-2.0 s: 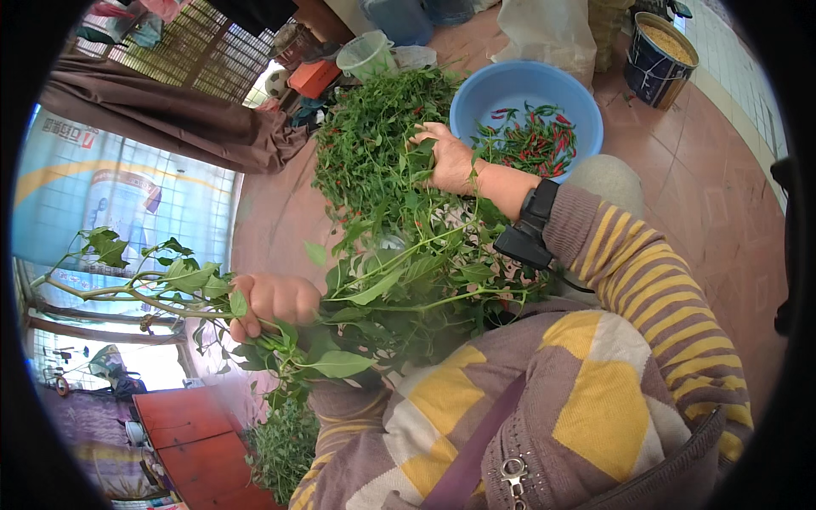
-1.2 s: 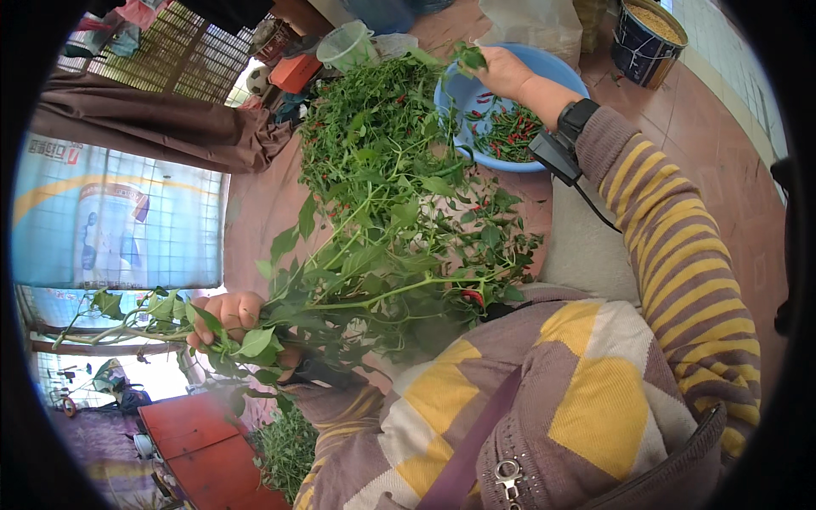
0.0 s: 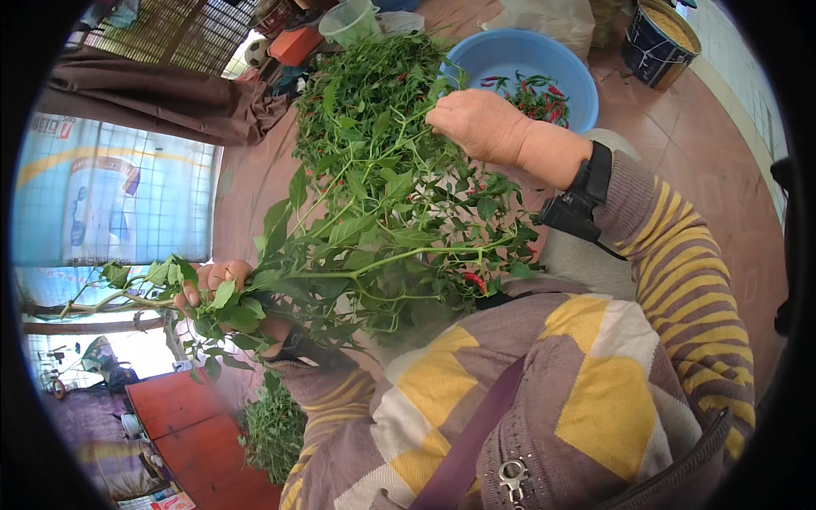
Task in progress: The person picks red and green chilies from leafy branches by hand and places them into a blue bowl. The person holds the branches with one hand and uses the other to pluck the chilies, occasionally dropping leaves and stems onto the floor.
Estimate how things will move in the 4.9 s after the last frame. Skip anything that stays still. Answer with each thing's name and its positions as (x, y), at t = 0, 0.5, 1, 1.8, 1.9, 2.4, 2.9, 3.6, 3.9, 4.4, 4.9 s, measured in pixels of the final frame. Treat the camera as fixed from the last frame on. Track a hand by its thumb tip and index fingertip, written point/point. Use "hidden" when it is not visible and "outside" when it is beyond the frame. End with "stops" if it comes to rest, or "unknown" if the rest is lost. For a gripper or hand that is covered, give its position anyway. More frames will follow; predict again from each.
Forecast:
long leafy chili branch: (325, 261) (332, 261) (342, 265) (331, 263) (332, 262) (334, 265) (333, 267) (323, 230) (320, 219) (334, 251) (340, 255)
small leafy sprig: hidden hidden hidden hidden hidden hidden (526, 52) (475, 40) (291, 133) hidden hidden
left hand: (175, 298)/(191, 304) (171, 303)/(189, 310) (173, 310)/(180, 313) (177, 317)/(178, 314) (178, 317)/(180, 316) (174, 307)/(191, 312) (178, 304)/(191, 312) (216, 260)/(218, 226) (242, 207)/(271, 156) (187, 255)/(215, 266) (170, 296)/(199, 308)
right hand: (447, 134)/(447, 127) (501, 59)/(500, 54) (480, 106)/(478, 95) (465, 121)/(462, 110) (469, 119)/(468, 110) (488, 101)/(491, 97) (522, 80)/(527, 75) (452, 53)/(442, 63) (305, 154)/(306, 155) (341, 115)/(345, 128) (507, 31)/(516, 16)

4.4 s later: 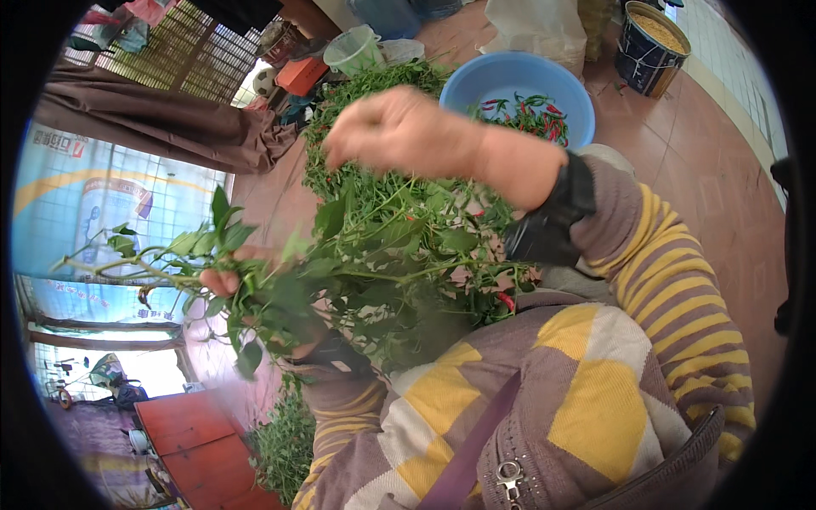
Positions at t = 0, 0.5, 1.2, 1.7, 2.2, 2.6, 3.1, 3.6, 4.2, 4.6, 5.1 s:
long leafy chili branch: (344, 274) (350, 277) (364, 273) (363, 274) (359, 277) (353, 278) (352, 271) (350, 267) (352, 258) (345, 241) (361, 238)
left hand: (206, 276)/(233, 286) (190, 313)/(218, 324) (196, 290)/(209, 310) (191, 301)/(217, 310) (196, 305)/(220, 320) (191, 315)/(199, 309) (194, 318)/(200, 297) (197, 306)/(208, 298) (228, 318)/(201, 282) (214, 318)/(206, 284) (238, 292)/(241, 259)
right hand: (346, 149)/(351, 161) (500, 55)/(509, 40) (499, 80)/(489, 90) (523, 49)/(527, 50) (462, 161)/(454, 150) (513, 102)/(514, 109) (476, 132)/(474, 137) (467, 179)/(456, 171) (505, 146)/(494, 162) (499, 206)/(495, 212) (439, 190)/(406, 187)

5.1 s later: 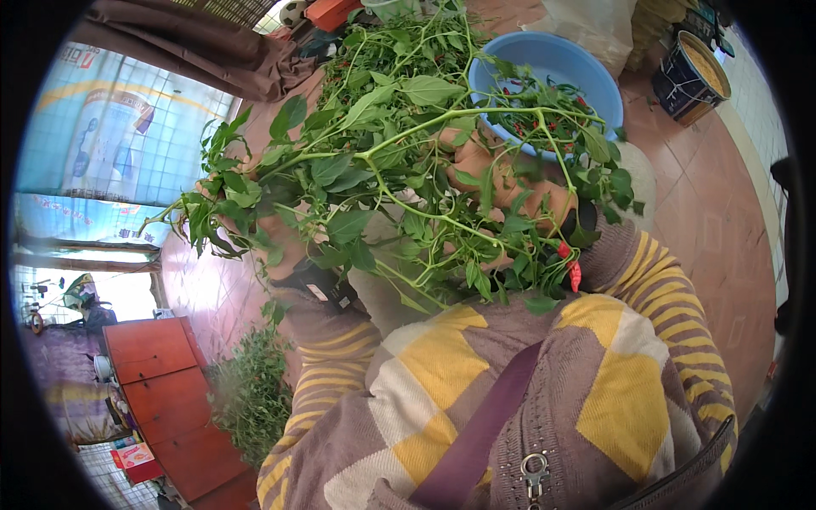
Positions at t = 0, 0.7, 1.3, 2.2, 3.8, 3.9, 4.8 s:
long leafy chili branch: (370, 172) (352, 172) (371, 165) (373, 164) (344, 155) (347, 151) (368, 171)
left hand: (227, 208)/(238, 173) (217, 211)/(226, 175) (242, 201)/(255, 171) (240, 203)/(258, 171) (299, 121)/(322, 116) (304, 131)/(324, 119) (222, 207)/(209, 162)
right hand: (468, 136)/(433, 127) (496, 172)/(486, 162) (417, 181)/(402, 159) (423, 178)/(404, 170) (355, 108)/(350, 99) (357, 112)/(349, 104) (535, 6)/(545, 2)

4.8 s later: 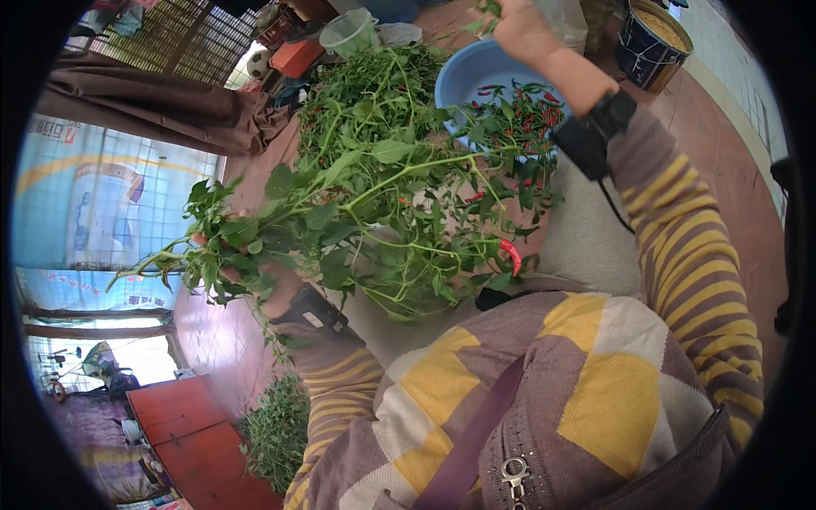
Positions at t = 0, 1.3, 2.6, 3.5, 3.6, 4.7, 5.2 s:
long leafy chili branch: (351, 217) (348, 224) (338, 229) (337, 235) (336, 236) (338, 238) (326, 236)
handful of red and green chilies: hidden hidden hidden hidden hidden (482, 182) (524, 140)
left hand: (222, 273)/(203, 233) (196, 301)/(190, 249) (233, 261)/(209, 259) (225, 285)/(218, 257) (224, 287)/(219, 256) (246, 268)/(233, 263) (254, 278)/(245, 274)
right hand: (476, 19)/(486, 12) (477, 96)/(474, 105) (473, 216)/(487, 226) (471, 244)/(475, 249) (475, 242)/(477, 252) (473, 203)/(479, 216) (518, 135)/(515, 159)

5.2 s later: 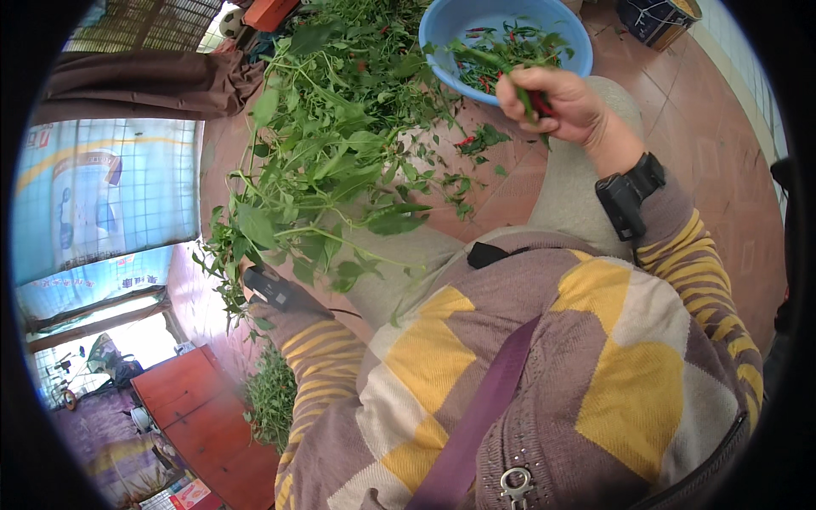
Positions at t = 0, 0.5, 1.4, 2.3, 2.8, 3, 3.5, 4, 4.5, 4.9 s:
long leafy chili branch: (306, 191) (308, 202) (295, 204) (270, 145) (297, 171) (294, 171) (310, 173) (320, 161) (320, 165) (317, 167)
handful of red and green chilies: (520, 79) (506, 91) (486, 108) hidden hidden hidden hidden hidden hidden hidden
left hand: (234, 244)/(225, 241) (239, 242)/(231, 239) (212, 253)/(209, 246) (258, 123)/(271, 120) (220, 167)/(238, 145) (195, 211)/(201, 177) (198, 244)/(180, 244) (208, 237)/(196, 234) (211, 234)/(207, 229) (187, 242)/(190, 229)
right hand: (513, 73)/(510, 100) (416, 162)/(432, 170) (466, 113)/(472, 122) (335, 142)/(312, 135) (378, 211)/(366, 205) (440, 59)/(437, 62) (506, 3)/outside (507, 47)/(506, 48) (489, 53)/(438, 96) (459, 19)/(443, 20)

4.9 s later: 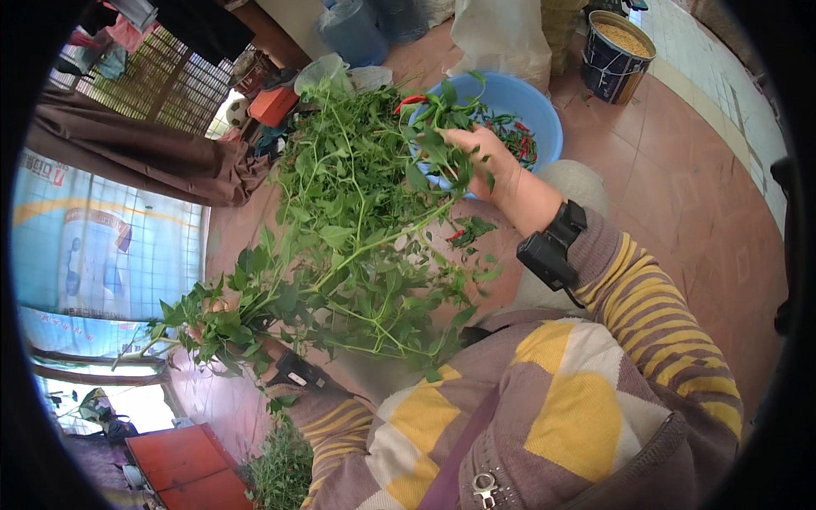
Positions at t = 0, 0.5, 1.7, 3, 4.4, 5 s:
long leafy chili branch: (325, 268) (321, 265) (329, 230) (341, 232) (341, 242) (346, 245)
sprig with red and green chilies: (436, 127) (416, 104) (353, 153) (362, 182) (409, 102) (399, 78)
left hand: (206, 324)/(209, 313) (233, 280)/(240, 275) (357, 212)/(363, 204) (365, 209)/(366, 207) (330, 218)/(341, 222) (334, 218)/(345, 222)
right hand: (439, 132)/(427, 133) (423, 122)/(414, 108) (351, 186)/(348, 162) (393, 207)/(407, 188) (413, 124)/(430, 128) (392, 93)/(401, 78)

